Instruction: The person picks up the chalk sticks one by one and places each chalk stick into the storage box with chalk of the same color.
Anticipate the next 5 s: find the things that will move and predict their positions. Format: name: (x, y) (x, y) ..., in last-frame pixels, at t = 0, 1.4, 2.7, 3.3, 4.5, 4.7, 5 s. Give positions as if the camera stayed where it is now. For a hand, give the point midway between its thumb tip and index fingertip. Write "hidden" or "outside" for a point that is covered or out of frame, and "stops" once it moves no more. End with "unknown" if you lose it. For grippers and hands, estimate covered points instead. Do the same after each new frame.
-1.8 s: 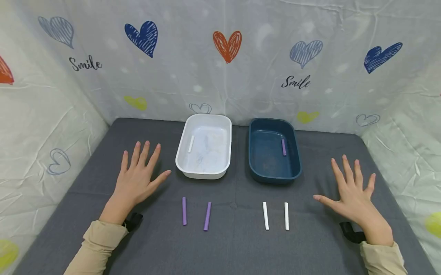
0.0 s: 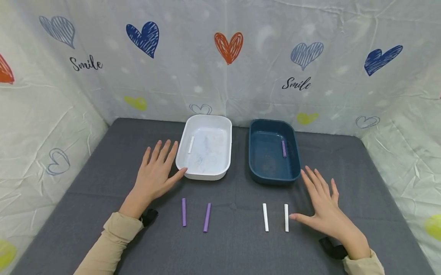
white chalk stick: (265, 218) (265, 217) (256, 206) (246, 194) (224, 171) (222, 168) (220, 163)
right hand: (280, 191) (249, 213) (239, 202) (230, 191) (209, 169) (208, 167) (205, 162)

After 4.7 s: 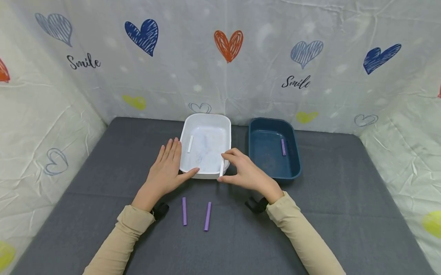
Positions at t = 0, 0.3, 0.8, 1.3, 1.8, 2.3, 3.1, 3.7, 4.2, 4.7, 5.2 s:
white chalk stick: (222, 167) (220, 162) (215, 152) (215, 145) (211, 141) (208, 139) (205, 143) stops
right hand: (208, 166) (205, 161) (201, 153) (200, 146) (200, 143) (197, 140) (192, 143) (192, 144) (190, 142) (190, 135) (191, 131)

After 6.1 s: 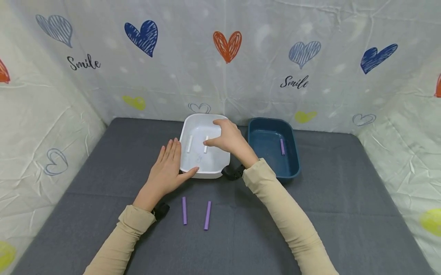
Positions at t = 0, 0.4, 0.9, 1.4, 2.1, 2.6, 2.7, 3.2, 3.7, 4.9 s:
right hand: (197, 132) (204, 136) (213, 145) (223, 157) (251, 172) (272, 185) (272, 188) (270, 205) (266, 209) (265, 208)

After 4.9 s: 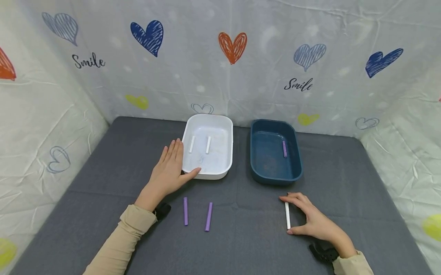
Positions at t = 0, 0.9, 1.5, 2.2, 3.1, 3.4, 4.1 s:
white chalk stick: (288, 215) (286, 213) (283, 211) (276, 210) (264, 202) (259, 197) (252, 184)
right hand: (267, 210) (267, 209) (265, 207) (259, 205) (248, 198) (243, 193) (236, 183)

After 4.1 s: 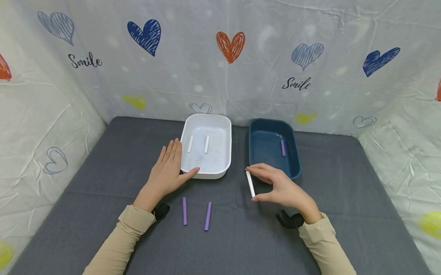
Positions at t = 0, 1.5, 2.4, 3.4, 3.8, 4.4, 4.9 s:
white chalk stick: (251, 184) (226, 161) (221, 146) (220, 141) (220, 142) hidden hidden
right hand: (235, 182) (212, 160) (208, 145) (204, 140) (205, 140) (209, 147) (210, 147)

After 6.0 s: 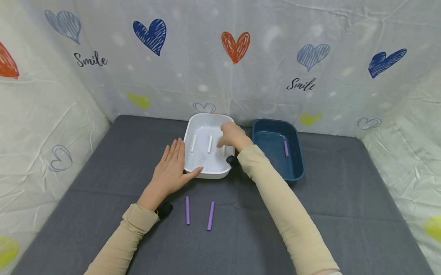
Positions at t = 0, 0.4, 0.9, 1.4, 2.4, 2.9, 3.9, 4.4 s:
right hand: (207, 138) (207, 136) (211, 136) (220, 142) (267, 149) (278, 160) (273, 167) (271, 168)

